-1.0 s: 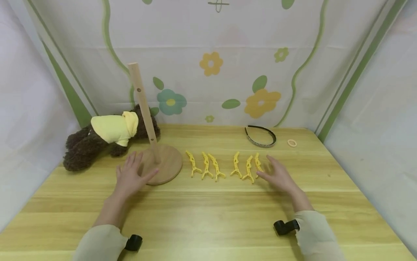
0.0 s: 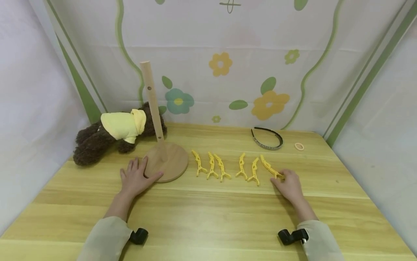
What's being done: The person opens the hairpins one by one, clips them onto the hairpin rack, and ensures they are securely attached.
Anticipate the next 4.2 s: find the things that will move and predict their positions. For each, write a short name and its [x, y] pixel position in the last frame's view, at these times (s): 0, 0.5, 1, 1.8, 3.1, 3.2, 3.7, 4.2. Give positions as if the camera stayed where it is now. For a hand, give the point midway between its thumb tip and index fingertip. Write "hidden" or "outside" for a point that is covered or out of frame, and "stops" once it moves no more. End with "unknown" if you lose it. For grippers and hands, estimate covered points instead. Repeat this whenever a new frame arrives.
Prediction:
yellow hair clip: [271, 169] [272, 166] [257, 154] [199, 154] [163, 154] [166, 154] stops
right hand: [277, 176] [283, 171] [270, 159] [213, 155] [174, 156] [174, 155] [175, 151] [193, 148]

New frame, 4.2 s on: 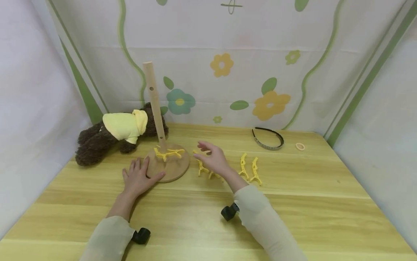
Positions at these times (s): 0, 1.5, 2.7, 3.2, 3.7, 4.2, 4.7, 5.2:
yellow hair clip: [255, 170] [255, 169] [256, 157] [223, 145] [190, 144] [171, 146] [165, 144] [166, 143]
right hand: [195, 148] [262, 179] [268, 162] [238, 148] [204, 145] [184, 144] [176, 143] [176, 141]

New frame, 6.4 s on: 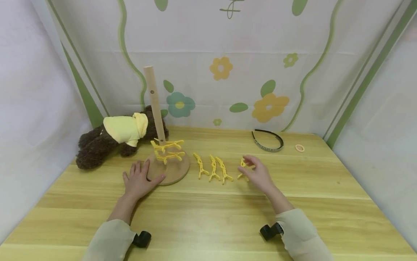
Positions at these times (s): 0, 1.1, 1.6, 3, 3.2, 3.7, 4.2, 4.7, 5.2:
yellow hair clip: [243, 166] [246, 166] [241, 159] [164, 137] [161, 136] [164, 134] stops
right hand: [241, 163] [250, 175] [253, 164] [179, 137] [176, 137] [175, 133] [194, 136] [223, 163] [230, 177]

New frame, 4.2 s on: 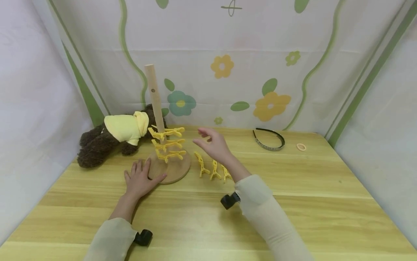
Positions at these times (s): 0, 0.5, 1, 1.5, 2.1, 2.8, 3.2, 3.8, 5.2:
yellow hair clip: [225, 171] [225, 171] [224, 167] [229, 165] [232, 154] [207, 126] [184, 121] [166, 120] [163, 122]
right hand: [194, 135] [223, 162] [231, 176] [234, 176] [242, 160] [220, 131] [196, 125] [176, 123] [201, 134]

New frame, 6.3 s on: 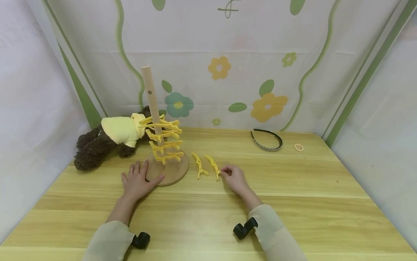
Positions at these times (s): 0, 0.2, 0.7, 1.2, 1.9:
yellow hair clip: [214, 166] [216, 166] [219, 165] [224, 141] [196, 108]
right hand: [220, 174] [222, 173] [225, 173] [232, 150] [212, 112]

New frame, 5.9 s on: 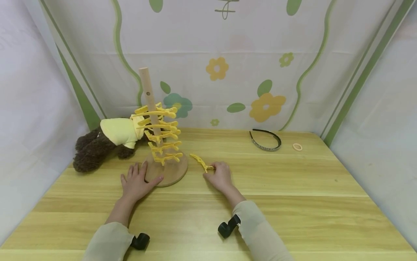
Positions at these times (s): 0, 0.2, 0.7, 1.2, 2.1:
yellow hair clip: [201, 162] [202, 162] [205, 162] [214, 147] [186, 99]
right hand: [206, 172] [208, 171] [215, 164] [226, 148] [202, 104]

